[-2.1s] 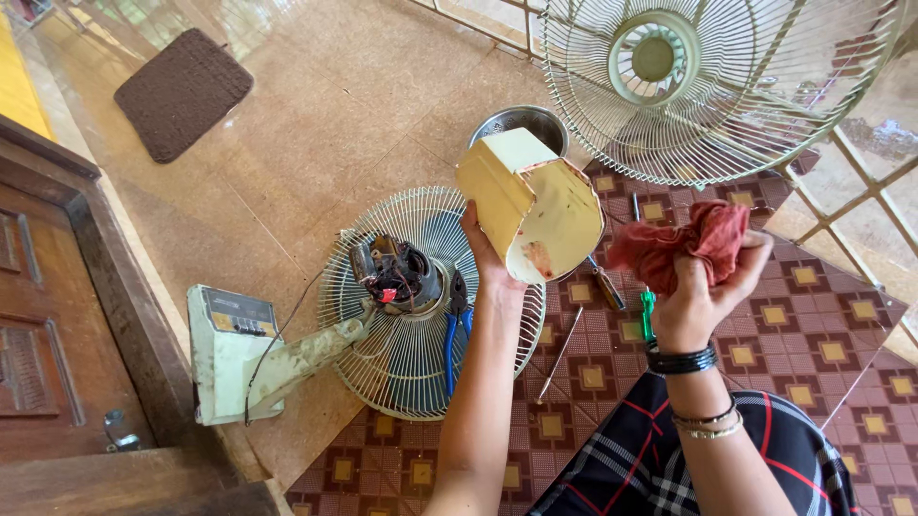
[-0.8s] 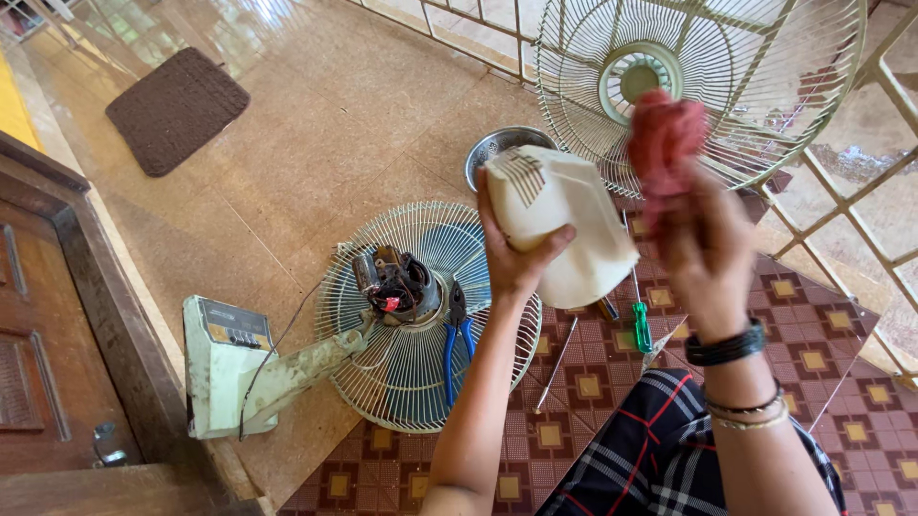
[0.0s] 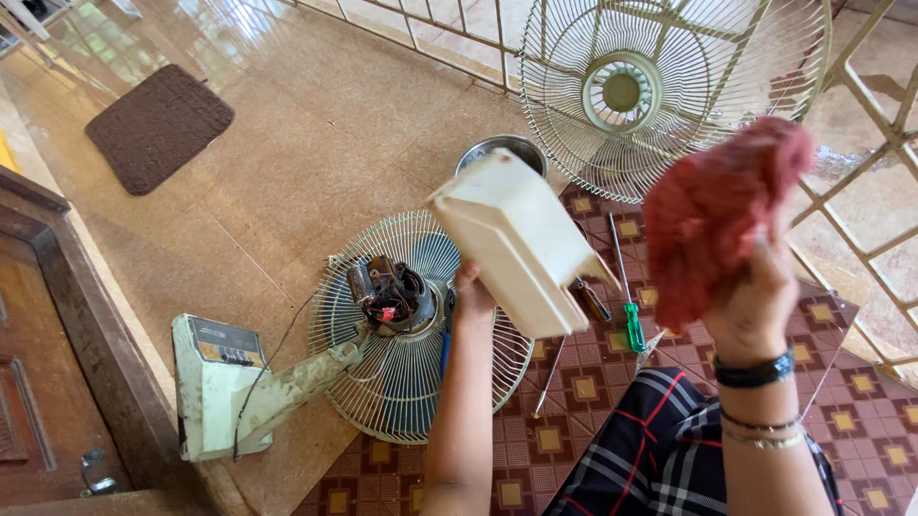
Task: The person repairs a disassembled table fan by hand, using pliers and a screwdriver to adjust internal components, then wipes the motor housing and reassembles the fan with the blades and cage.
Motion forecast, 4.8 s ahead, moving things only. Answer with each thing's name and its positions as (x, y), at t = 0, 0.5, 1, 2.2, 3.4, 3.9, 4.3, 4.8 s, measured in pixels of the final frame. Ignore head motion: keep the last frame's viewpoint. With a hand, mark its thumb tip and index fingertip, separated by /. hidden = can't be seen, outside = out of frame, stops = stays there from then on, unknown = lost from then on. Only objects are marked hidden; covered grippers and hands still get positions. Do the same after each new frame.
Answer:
cream plastic motor housing: (516, 241) (560, 217) (576, 226) (529, 185) (628, 237) (778, 224) (814, 240) (802, 243)
red cloth rag: (717, 212) (566, 239) (579, 210) (642, 299) (579, 335) stops
left hand: (476, 267)/(500, 232) (557, 261)/(525, 204) (583, 287)/(551, 201) (478, 221)/(514, 192) (591, 310)/(589, 188) (629, 252)/(617, 202) (624, 248)/(624, 228) (635, 257)/(637, 236)
right hand: (734, 228)/(736, 178) (589, 287)/(576, 247) (624, 237)/(611, 203) (684, 266)/(651, 256) (704, 265)/(694, 191) (764, 258)/(854, 225) (756, 261)/(889, 244) (742, 254)/(871, 231)

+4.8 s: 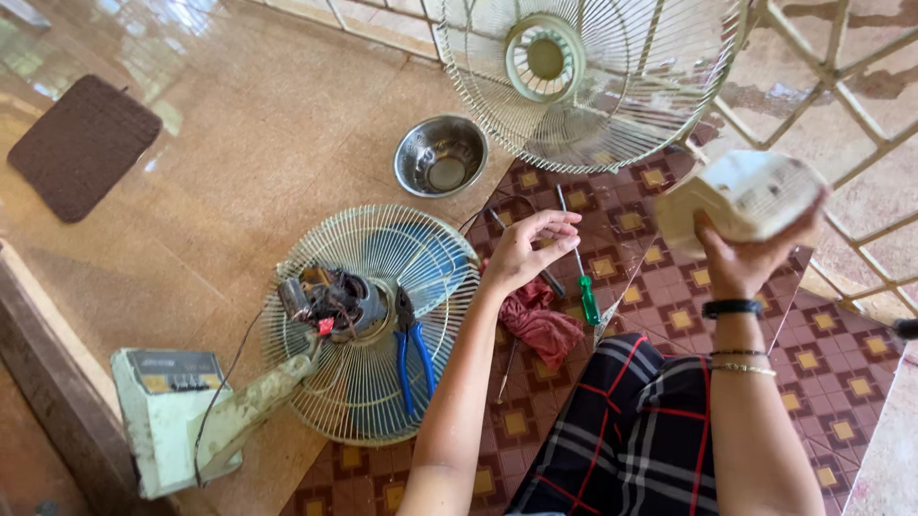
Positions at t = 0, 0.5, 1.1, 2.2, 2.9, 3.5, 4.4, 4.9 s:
cream plastic motor housing: (740, 202) (543, 238) (246, 278) (287, 261) (312, 264) (312, 283) (313, 282) (307, 233)
left hand: (575, 243)/(576, 219) (516, 325)/(442, 220) (294, 358)/(203, 276) (322, 329)/(257, 261) (328, 330)/(282, 268) (328, 333)/(291, 284) (342, 335)/(270, 283) (375, 361)/(349, 350)
right hand: (685, 220)/(803, 183) (541, 297)/(615, 171) (273, 350)/(241, 193) (301, 321)/(275, 190) (326, 328)/(300, 198) (315, 337)/(282, 227) (339, 321)/(291, 214) (343, 260)/(297, 151)

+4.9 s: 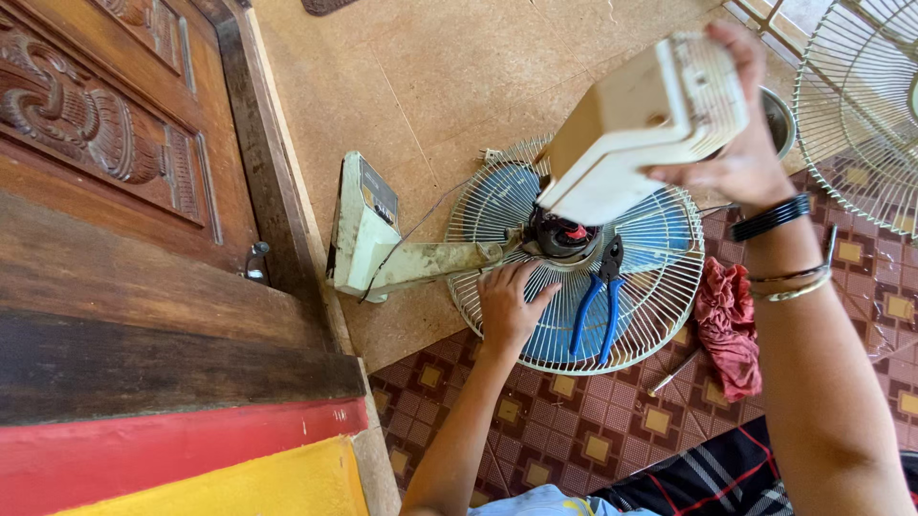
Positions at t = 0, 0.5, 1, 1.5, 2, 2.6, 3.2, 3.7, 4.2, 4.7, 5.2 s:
cream plastic motor housing: (645, 129) (700, 127) (655, 163) (583, 176) (572, 178) (560, 199) (569, 197) (595, 208) (598, 220) (603, 269) (598, 307)
blue-handled pliers: (602, 288) (602, 288) (602, 288) (602, 288) (602, 288) (602, 288) (602, 288) (602, 288) (631, 296) (707, 347) (673, 328)
left hand: (561, 285)/(535, 262) (565, 267)/(556, 265) (560, 256)/(552, 255) (551, 251)/(547, 248) (540, 253)/(532, 254) (572, 236)/(523, 145) (573, 226)/(551, 155) (621, 237)/(576, 120) (621, 219)/(611, 147) (614, 280)/(609, 192) (595, 367)/(551, 239)
right hand: (661, 174)/(715, 38) (721, 167)/(808, 53) (670, 213)/(736, 81) (595, 232)/(629, 96) (587, 230)/(594, 107) (574, 246)/(576, 151) (568, 239)/(583, 153) (596, 288)/(649, 253) (628, 310)/(650, 267) (679, 332)/(708, 279) (635, 308)/(653, 259)

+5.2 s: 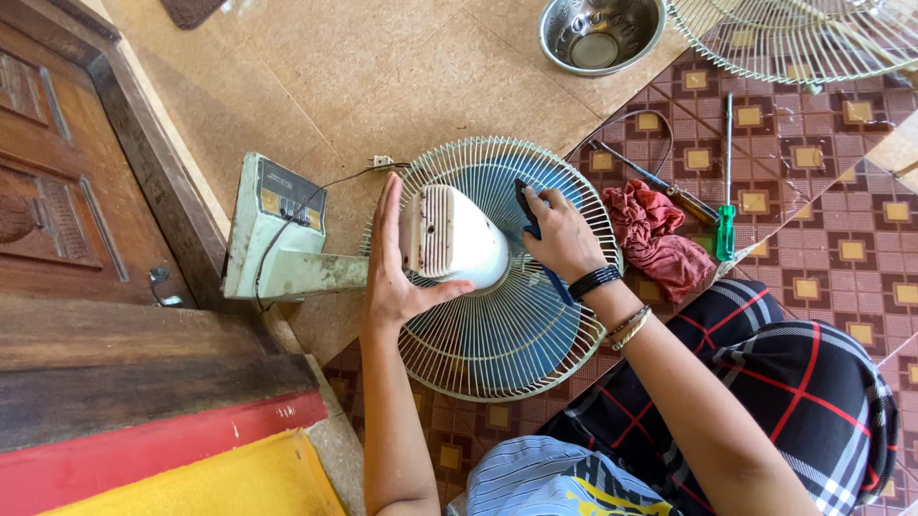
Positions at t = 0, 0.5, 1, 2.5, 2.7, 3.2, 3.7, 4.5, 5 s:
cream plastic motor housing: (453, 236) (451, 235) (464, 235) (467, 269) (459, 261) (465, 252) (459, 246) (449, 231) (449, 231)
red cloth rag: (656, 236) (656, 236) (656, 236) (656, 236) (656, 236) (656, 236) (656, 236) (657, 242) (702, 127)
blue-handled pliers: (545, 241) (551, 221) stops
left hand: (467, 291)/(391, 185) (457, 290)/(391, 187) (458, 284)/(418, 204) (476, 271)/(428, 190) (470, 252)/(433, 191) (466, 287)/(424, 195) (469, 273)/(391, 194) (634, 209)/(634, 178) (669, 124)/(687, 131)
right hand: (525, 234)/(529, 184) (444, 304)/(476, 195) (455, 283)/(491, 200) (353, 274)/(339, 160) (340, 286)/(325, 189) (380, 223)/(378, 118) (392, 199)/(398, 128) (634, 211)/(628, 187) (694, 134)/(693, 125)

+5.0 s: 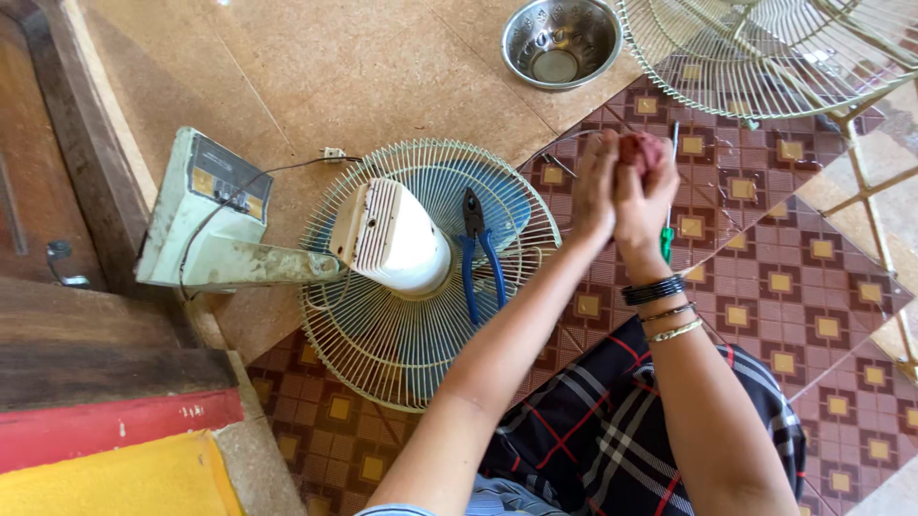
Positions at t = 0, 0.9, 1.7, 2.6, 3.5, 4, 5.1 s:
cream plastic motor housing: (390, 236) (390, 236) (381, 227) (359, 194) (346, 193) (362, 229) (348, 257)
red cloth rag: (641, 152) (627, 169) stops
pale green table fan with blue blades: (399, 272) (399, 272) (395, 266) (387, 247) (383, 239) (384, 263) (378, 282)
left hand: (606, 146)/(628, 154) (553, 225)/(550, 214) (440, 272)/(317, 258) (418, 235)/(290, 220) (504, 305)/(517, 278) (501, 341)/(520, 323) (389, 284)/(332, 269)
right hand: (630, 158)/(631, 149) (642, 156)/(649, 124) (534, 206)/(544, 225) (534, 176)/(530, 188) (565, 162)/(541, 158) (542, 203)/(546, 216) (527, 185)/(529, 179)

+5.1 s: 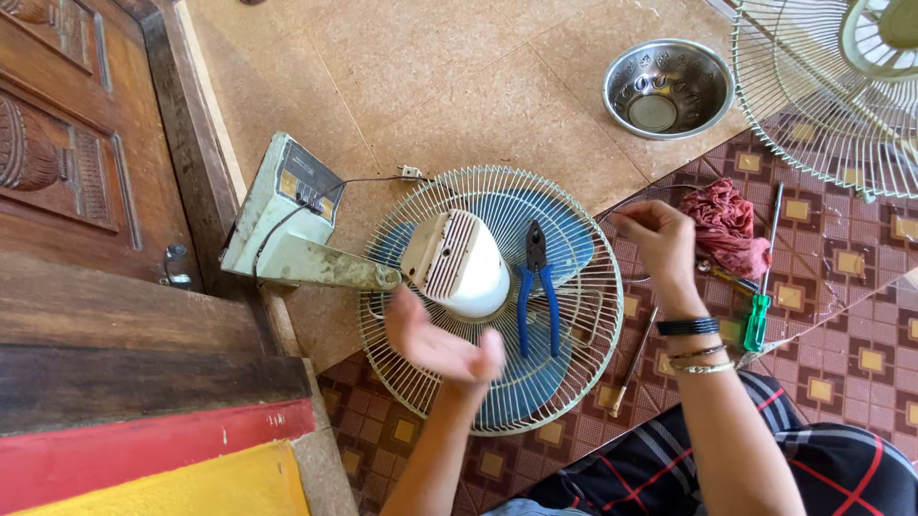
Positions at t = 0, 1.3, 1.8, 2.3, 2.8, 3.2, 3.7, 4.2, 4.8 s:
left hand: (495, 309)/(447, 289) (470, 301)/(445, 227) (476, 310)/(468, 232) (476, 309)/(465, 236) (466, 272)/(465, 261) (454, 275)/(463, 265) (448, 274)/(458, 270) (429, 270)/(446, 257) (453, 281)/(463, 274)
right hand: (619, 218)/(620, 211) (537, 241)/(529, 232) (466, 281)/(451, 263) (458, 284)/(449, 268) (484, 268)/(481, 258) (591, 226)/(580, 186) (473, 282)/(460, 266) (477, 273)/(468, 260) (536, 232)/(504, 212)

